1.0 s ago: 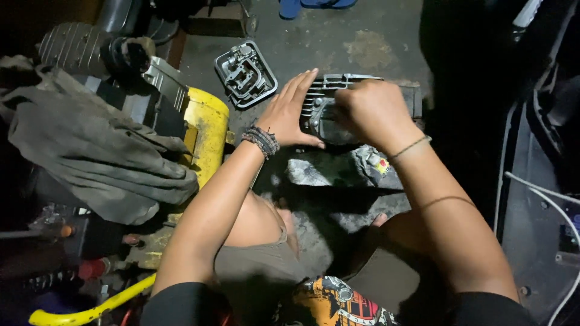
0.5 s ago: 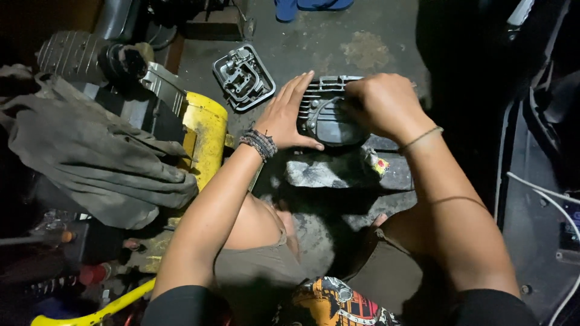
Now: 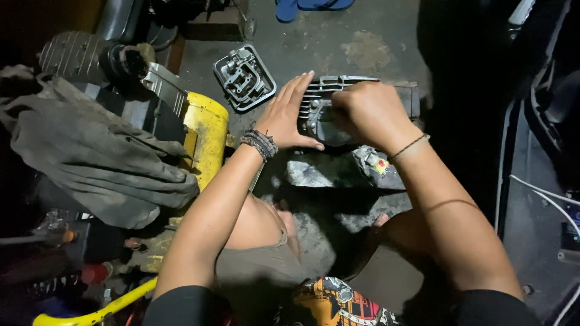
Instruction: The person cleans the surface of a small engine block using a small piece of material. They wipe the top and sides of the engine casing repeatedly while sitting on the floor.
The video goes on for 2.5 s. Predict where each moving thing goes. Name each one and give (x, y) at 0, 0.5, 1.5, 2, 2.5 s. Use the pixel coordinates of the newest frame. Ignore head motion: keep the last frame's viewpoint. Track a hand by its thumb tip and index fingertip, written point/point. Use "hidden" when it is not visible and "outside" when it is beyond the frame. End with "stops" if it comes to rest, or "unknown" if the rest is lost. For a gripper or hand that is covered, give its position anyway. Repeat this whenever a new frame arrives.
small dark piece of abrasive material: (331, 113) (343, 119) (319, 130) (325, 130) (369, 124)
right hand: (340, 114)/(341, 111) (349, 124)/(346, 119) (326, 134)/(333, 128) (334, 132)/(339, 128) (380, 126)/(376, 121)

